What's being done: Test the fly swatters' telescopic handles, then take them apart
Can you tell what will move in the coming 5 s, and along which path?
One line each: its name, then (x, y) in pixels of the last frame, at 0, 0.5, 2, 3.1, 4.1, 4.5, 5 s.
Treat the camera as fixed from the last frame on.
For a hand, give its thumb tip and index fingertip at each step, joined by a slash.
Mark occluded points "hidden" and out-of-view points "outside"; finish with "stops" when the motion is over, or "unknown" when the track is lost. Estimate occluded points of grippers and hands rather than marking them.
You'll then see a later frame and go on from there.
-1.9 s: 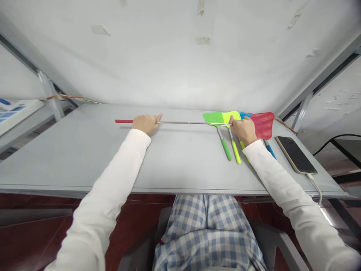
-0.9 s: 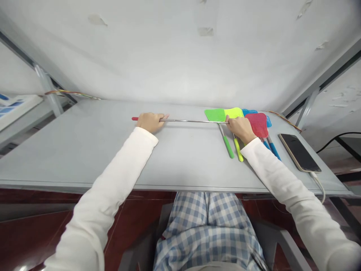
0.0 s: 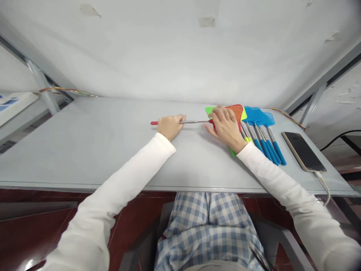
red fly swatter: (232, 115) (222, 124) (206, 111) (219, 114) (198, 111) (171, 108) (144, 111)
bunch of green, yellow and blue fly swatters: (252, 133) (252, 133) (252, 133) (249, 131) (229, 130) (186, 130) (179, 129)
blue fly swatter head: (266, 119) (266, 119) (266, 119) hidden hidden hidden (197, 112)
left hand: (184, 118)/(180, 124) (186, 117)/(180, 125) (209, 129)/(203, 134) (192, 122)/(190, 125) (207, 143)/(209, 132) (181, 131)/(184, 122) (195, 137)/(193, 122)
right hand: (207, 123)/(210, 115) (224, 108)/(225, 112) (224, 128)/(222, 122) (257, 123)/(256, 125) (232, 130)/(232, 130) (199, 127)/(198, 122) (225, 124)/(225, 123)

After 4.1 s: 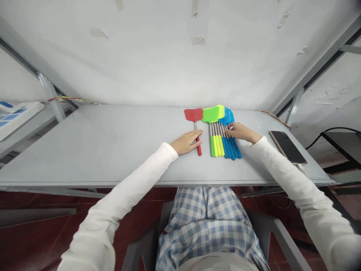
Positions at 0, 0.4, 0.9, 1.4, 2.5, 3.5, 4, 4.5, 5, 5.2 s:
red fly swatter: (193, 114) (170, 112) (145, 115) (129, 113) (112, 112) stops
bunch of green, yellow and blue fly swatters: (221, 130) (183, 130) (177, 131) (143, 130) (121, 128) stops
blue fly swatter head: hidden hidden (193, 115) (161, 115) (191, 120) (218, 129) (213, 131) (216, 128) stops
telescopic metal rod: hidden hidden hidden hidden (176, 130) (192, 131) (187, 130) stops
blue handle grip: hidden hidden hidden hidden (152, 147) (169, 132) (164, 128) stops
left hand: (202, 142)/(204, 133) (178, 132)/(181, 124) (192, 138)/(190, 124) (156, 136)/(156, 124) (174, 132)/(174, 129) (199, 131)/(201, 129) stops
right hand: (224, 131)/(225, 131) (195, 129)/(194, 125) (218, 125)/(217, 124) (225, 128)/(221, 129) (220, 129)/(217, 131) (219, 126)/(218, 123) (212, 136)/(215, 122) (220, 126)/(220, 120) (214, 134)/(218, 115) (216, 132)/(219, 117)

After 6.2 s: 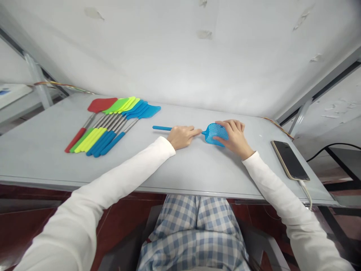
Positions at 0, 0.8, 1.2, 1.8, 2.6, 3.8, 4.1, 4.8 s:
blue fly swatter head: (217, 135) (217, 132) (217, 134) (214, 134) (210, 135) (216, 137) (220, 128) (222, 135)
right hand: (215, 137)/(215, 125) (216, 133)/(215, 134) (209, 142)/(213, 126) (208, 141)/(210, 131) (211, 139)/(211, 139) (209, 141)/(215, 123) (217, 135)/(215, 136) (211, 146)/(213, 123)

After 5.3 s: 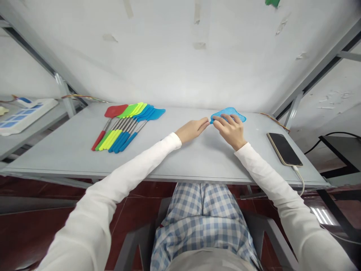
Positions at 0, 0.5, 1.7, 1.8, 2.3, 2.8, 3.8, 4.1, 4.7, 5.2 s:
blue fly swatter head: (228, 115) (237, 110) (238, 115) stops
telescopic metal rod: (200, 127) (187, 141) (192, 119) (196, 117) (219, 108) (223, 118) (220, 130) (215, 127) stops
blue handle grip: (174, 146) (179, 170) (199, 143) (200, 141) (205, 124) (208, 128) (197, 121) (201, 121) (234, 122) (237, 127)
left hand: (211, 126)/(206, 129) (195, 128)/(193, 133) (188, 112)/(191, 116) (190, 111)/(194, 114) (207, 130)/(210, 122) (209, 130)/(207, 132) (198, 129)/(197, 119) (202, 129)/(200, 118) (189, 126)/(193, 121) (149, 118)/(147, 114)
right hand: (217, 122)/(212, 126) (236, 109)/(234, 106) (200, 138)/(200, 138) (198, 138)/(200, 140) (210, 123)/(209, 125) (227, 111)/(228, 121) (220, 123)/(222, 114) (209, 119)/(207, 120) (231, 123)/(232, 119) (236, 126)/(237, 123)

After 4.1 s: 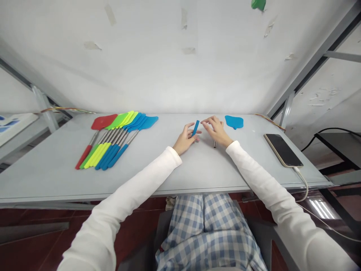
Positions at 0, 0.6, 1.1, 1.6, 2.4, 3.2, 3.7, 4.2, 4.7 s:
telescopic metal rod: (215, 139) (215, 139) (215, 139) (203, 133) (212, 142) stops
blue handle grip: (196, 128) (230, 125) (234, 130) (239, 137) stops
blue fly swatter head: (148, 122) (148, 122) (147, 122) (170, 122) (208, 123) (210, 126) (213, 125) (211, 127) (214, 124)
telescopic metal rod: (133, 138) (133, 138) (131, 137) (156, 134) (183, 133) (183, 131) (185, 134) (183, 128) (184, 130)
blue handle grip: (118, 155) (118, 155) (117, 157) (132, 152) (162, 141) (162, 134) (165, 139) (161, 127) (159, 133)
left hand: (198, 136)/(195, 124) (185, 133)/(188, 127) (140, 127)/(138, 123) (162, 130)/(161, 125) (191, 134)/(193, 126) (189, 131)/(194, 132) (194, 134)/(197, 133) (184, 131)/(190, 133) (187, 131)/(190, 133)
right hand: (204, 125)/(203, 125) (227, 127)/(228, 122) (232, 129)/(233, 126) (198, 138)/(197, 138) (213, 125)/(217, 120) (218, 123)/(219, 123) (211, 129)/(210, 130) (208, 129)/(210, 132) (212, 126)/(215, 128)

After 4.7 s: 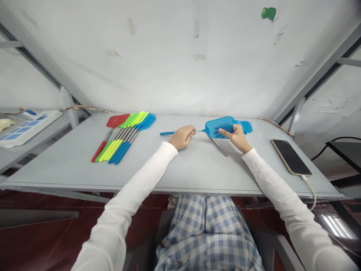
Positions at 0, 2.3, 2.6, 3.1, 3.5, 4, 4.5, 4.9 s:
telescopic metal rod: (217, 145) (217, 145) (217, 145) (217, 145) (217, 145) (209, 144) (216, 141) (216, 141)
blue fly swatter head: (219, 127) (250, 129) stops
telescopic metal rod: (190, 132) (213, 121) (213, 123) (215, 123) (232, 125) (212, 141) (219, 140) (219, 141)
blue handle grip: (168, 133) (201, 140) (199, 134) (202, 133) (190, 133) (183, 129) (186, 131) (197, 132)
left hand: (193, 132)/(196, 135) (206, 132)/(209, 133) unknown
right hand: (218, 129)/(220, 131) (221, 102)/(218, 111) (220, 115)/(219, 117) (218, 112)/(219, 121) (232, 103)/(233, 111) (206, 138)/(210, 129) (214, 134)/(217, 123) (199, 125)/(199, 129)

